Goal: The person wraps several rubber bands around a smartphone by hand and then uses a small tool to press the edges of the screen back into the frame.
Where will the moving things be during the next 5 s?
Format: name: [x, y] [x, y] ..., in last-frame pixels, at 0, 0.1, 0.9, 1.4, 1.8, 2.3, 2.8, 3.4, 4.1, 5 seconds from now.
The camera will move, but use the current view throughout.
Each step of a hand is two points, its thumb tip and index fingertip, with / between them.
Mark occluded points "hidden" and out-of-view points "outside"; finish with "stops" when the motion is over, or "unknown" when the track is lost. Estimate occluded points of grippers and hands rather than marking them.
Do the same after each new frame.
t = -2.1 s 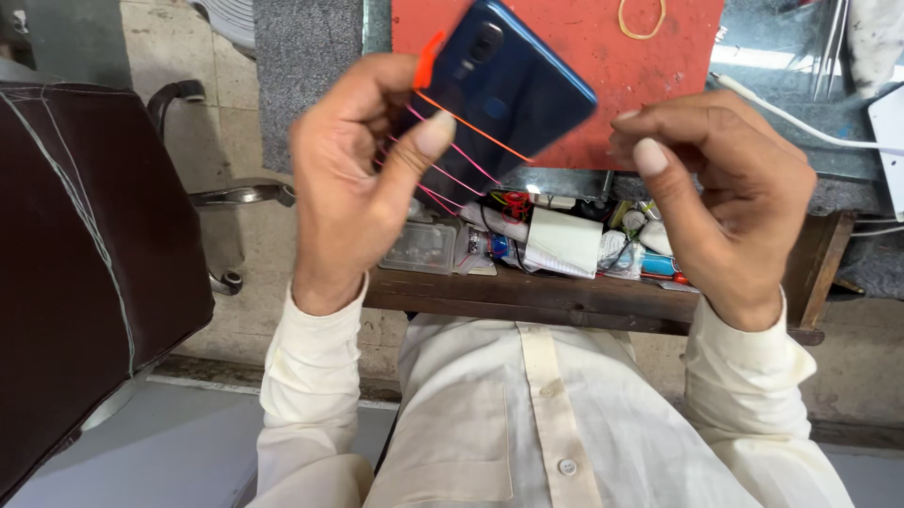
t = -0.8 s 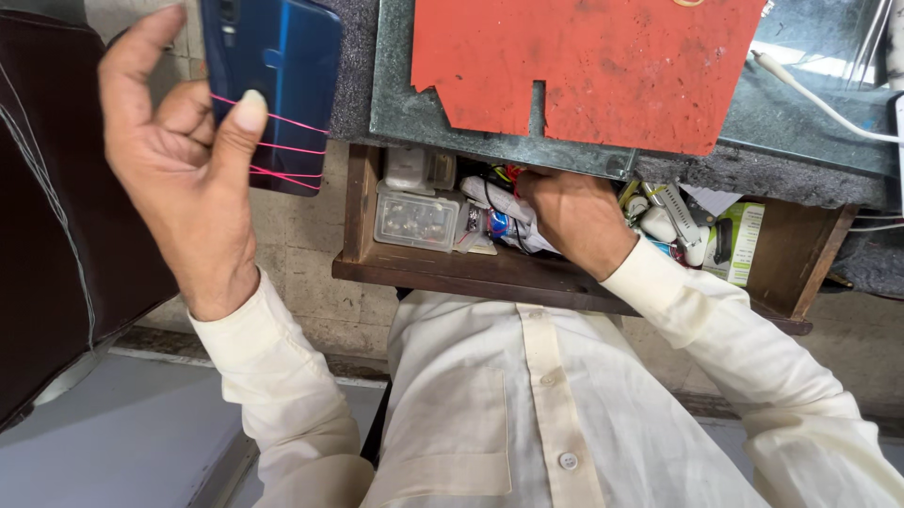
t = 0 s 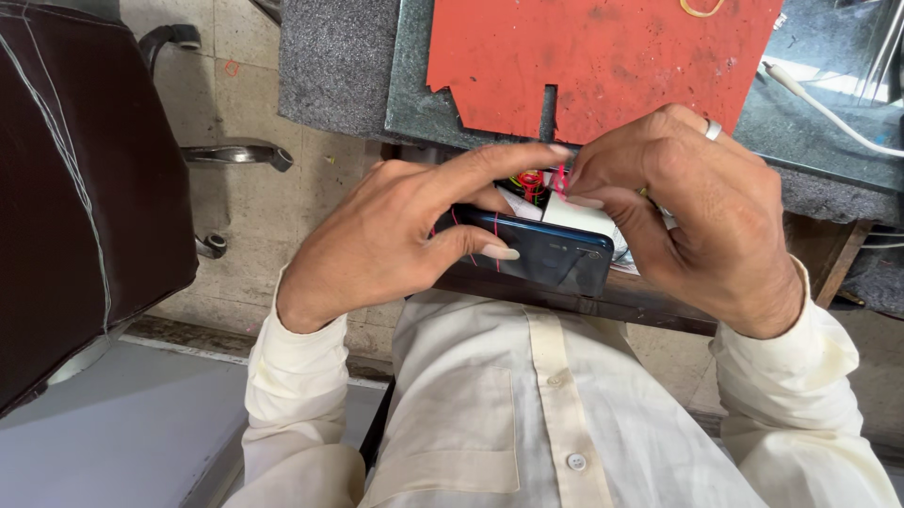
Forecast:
dark blue smartphone: [525, 251] [532, 251] [520, 185] [522, 136] [525, 127] [400, 54] [571, 177] [549, 138] [484, 57] [554, 156]
pink rubber band: [559, 179] [550, 190] [558, 192] [512, 182] [517, 181] [602, 136] [655, 147] [630, 131] [593, 132] [591, 167]
left hand: [501, 250]/[562, 150] [507, 249]/[560, 164] [506, 185]/[509, 144] [507, 141]/[498, 108] [511, 129]/[487, 99] [375, 66]/[346, 29] [517, 180]/[538, 156] [509, 135]/[503, 117] [440, 66]/[415, 22] [513, 158]/[515, 133]
right hand: [581, 185]/[596, 181] [585, 195]/[594, 189] [627, 267]/[628, 224] [539, 290]/[526, 240] [550, 273]/[539, 237] outside/[863, 196] outside/[652, 80] [701, 272]/[669, 168] outside/[724, 295] [886, 443]/[614, 239]

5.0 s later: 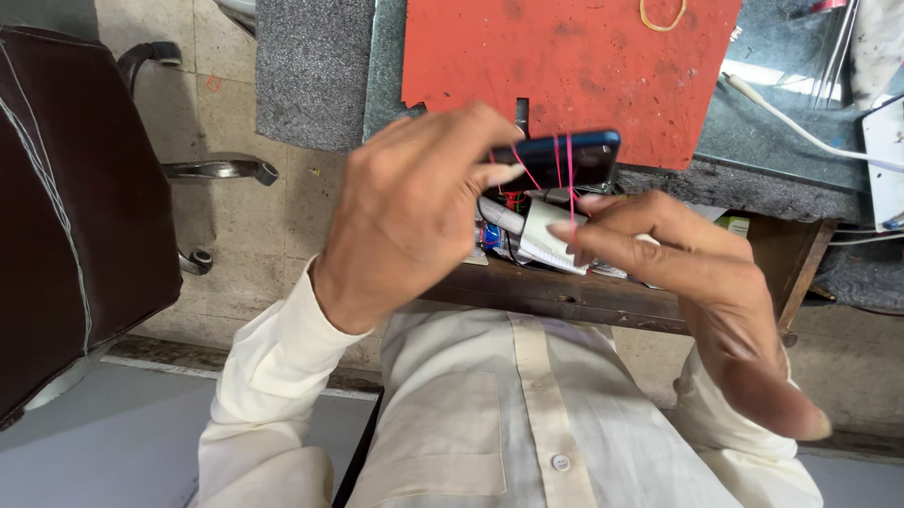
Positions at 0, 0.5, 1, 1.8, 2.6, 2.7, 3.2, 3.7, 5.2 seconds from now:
dark blue smartphone: [534, 162] [473, 112] [109, 107] [287, 113] [508, 279] [519, 279] [534, 254] [515, 174] [549, 175]
pink rubber band: [569, 172] [425, 133] [120, 115] hidden hidden hidden hidden hidden hidden
pink rubber band: hidden hidden hidden hidden [577, 229] [568, 227] [633, 234] [544, 186] [611, 184]
left hand: [495, 164]/[496, 141] [441, 127]/[409, 104] [119, 124]/outside [278, 124]/[217, 101] [486, 281]/[544, 184] [504, 277]/[560, 198] [520, 245]/[533, 206] [485, 176]/[482, 136] [499, 184]/[516, 164]
right hand: [848, 429]/[595, 242] [655, 223]/[645, 210] [568, 234]/[540, 219] [525, 202]/[531, 196] [604, 234]/[605, 223] [611, 230]/[595, 226] [716, 246]/[743, 217] [654, 320]/[666, 266] [741, 243]/[606, 125]

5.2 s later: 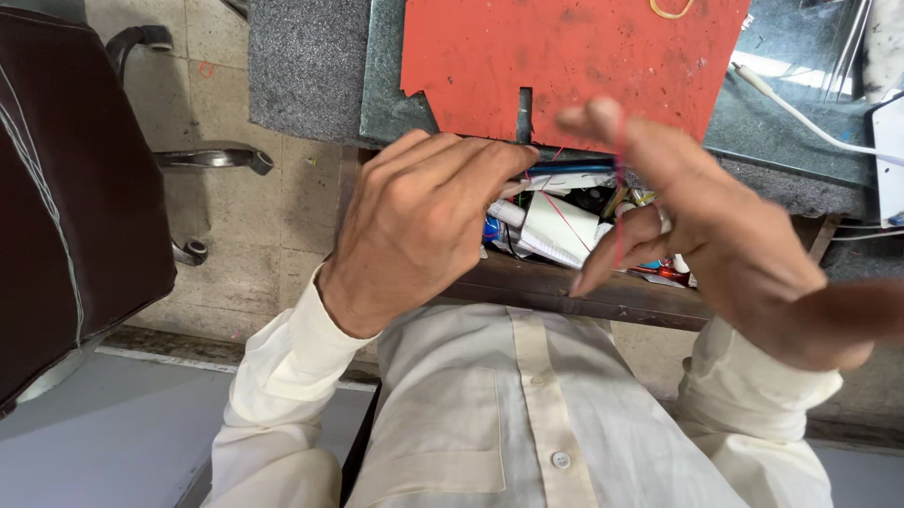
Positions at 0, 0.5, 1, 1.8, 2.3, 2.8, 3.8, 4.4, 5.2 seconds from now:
dark blue smartphone: [554, 167] [512, 128] [487, 109] [520, 198] [493, 164] [490, 136] [537, 222] [507, 177] [552, 199]
pink rubber band: [619, 176] [572, 162] [528, 144] [633, 173] [552, 158] [526, 142] [600, 211] [550, 168] [574, 163]
left hand: [501, 176]/[520, 155] [489, 134]/[479, 114] [459, 109]/[439, 77] [488, 196]/[498, 167] [478, 158]/[478, 130] [463, 139]/[457, 109] [478, 210]/[526, 180] [487, 173]/[499, 138] [523, 191]/[537, 154]
right hand: [764, 244]/[613, 114] [882, 436]/[622, 245] [758, 299]/[630, 263] outside/[622, 125] [732, 316]/[583, 228] [583, 333]/[601, 241] [868, 313]/[588, 197] [595, 257]/[600, 240] [615, 195]/[639, 158]

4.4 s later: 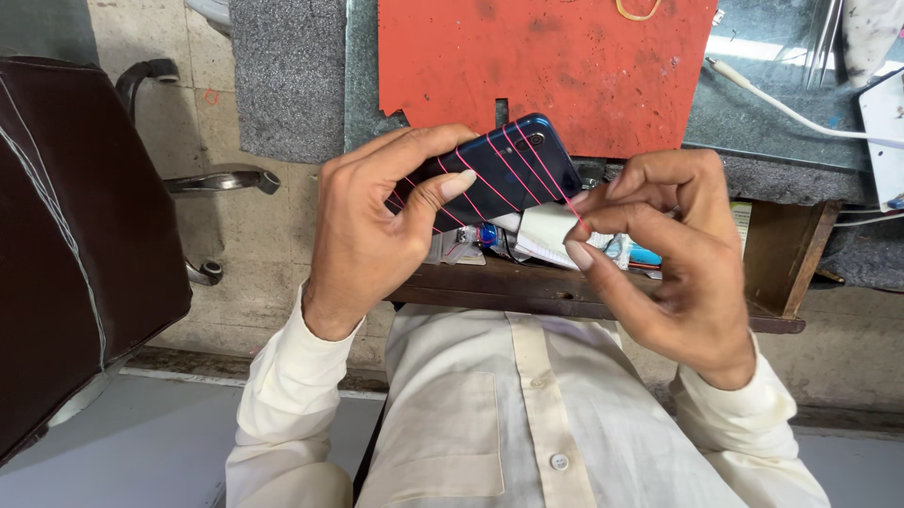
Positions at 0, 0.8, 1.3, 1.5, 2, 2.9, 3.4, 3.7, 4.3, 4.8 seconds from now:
dark blue smartphone: [483, 178] [533, 196] [561, 170] [563, 171] [580, 164] [565, 75] [561, 73] [560, 75] [560, 73] [568, 32]
pink rubber band: [525, 165] [552, 158] [579, 124] [582, 120] [627, 152] [609, 67] [601, 67] [602, 67] [599, 67] [622, 26]
left hand: [463, 175]/[471, 140] [502, 190]/[517, 152] [518, 168]/[542, 129] [523, 167]/[549, 129] [545, 176]/[547, 129] [538, 87]/[523, 33] [532, 88]/[522, 50] [531, 89]/[522, 51] [531, 87]/[517, 53] [539, 34]/outside
right hand: [578, 250]/[582, 233] [596, 187]/[617, 148] [593, 215]/[622, 135] [599, 212]/[626, 131] [635, 152]/[689, 85] [615, 91]/[639, 64] [617, 80]/[636, 60] [615, 78]/[633, 58] [617, 72]/[634, 52] [695, 46]/[721, 1]

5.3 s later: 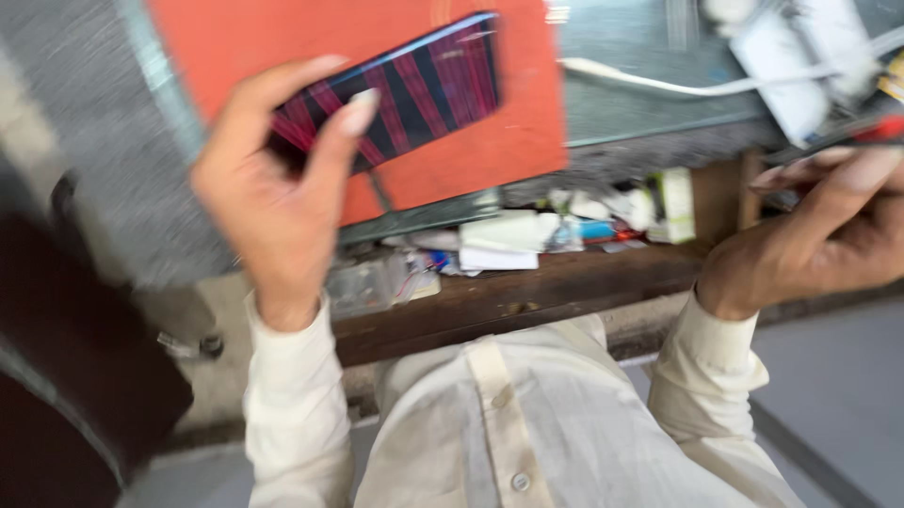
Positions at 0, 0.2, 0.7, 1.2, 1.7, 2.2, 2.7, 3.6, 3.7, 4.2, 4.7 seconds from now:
dark blue smartphone: [388, 99] [235, 162] [348, 103] [406, 80] [397, 80] [401, 62] [403, 62] [409, 69] stops
pink rubber band: [441, 78] [277, 127] [394, 72] [464, 57] [446, 46] [444, 28] [449, 25] [456, 26] stops
red-handled tool with metal tip: [879, 130] [879, 130] [793, 147] [663, 174] [444, 219] [465, 147] [473, 142] [491, 140] [493, 140] [505, 141] [508, 140]
left hand: [357, 99]/[322, 67] [202, 172]/[156, 163] [312, 108]/[280, 100] [383, 78]/[338, 52] [377, 77]/[337, 58] [381, 81]/[341, 60] [383, 83]/[344, 62] [385, 84]/[348, 63] stops
right hand: [873, 161]/[820, 173] [872, 62]/[843, 77] [899, 37]/[884, 33] unknown

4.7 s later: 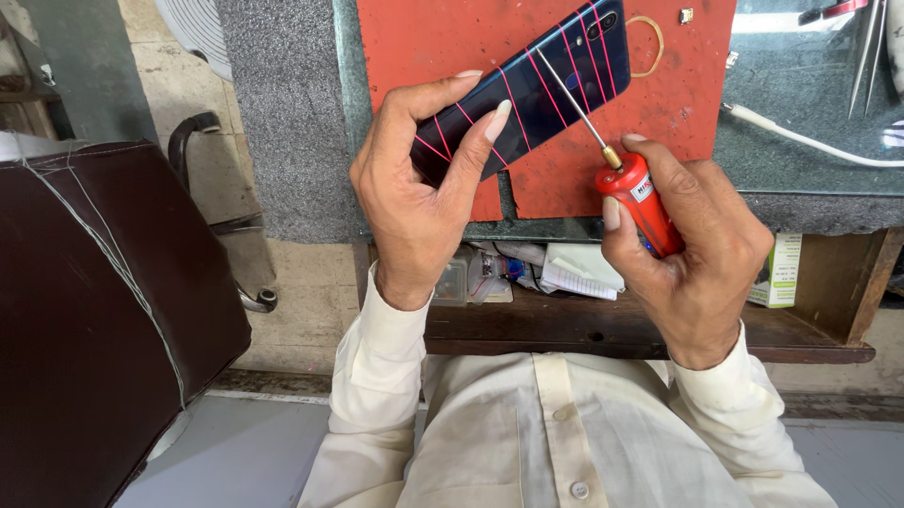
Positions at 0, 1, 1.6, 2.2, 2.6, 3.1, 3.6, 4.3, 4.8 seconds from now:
red-handled tool with metal tip: [634, 198] [635, 195] [639, 192] [637, 192] [637, 191] [621, 206] [611, 215] stops
left hand: [495, 114]/[462, 96] [494, 113]/[463, 91] [495, 115]/[464, 92] [495, 114]/[464, 94] [494, 113]/[461, 94] [492, 114]/[459, 91] [495, 123]/[434, 86] [495, 122]/[441, 85] [488, 125]/[428, 81]
right hand: [611, 201]/[638, 140] [608, 197]/[636, 144] [615, 199]/[643, 137] [611, 196]/[642, 139] [611, 192]/[642, 133] [600, 213]/[626, 140] [593, 222]/[612, 154] [588, 221]/[613, 154] [586, 226]/[607, 157]

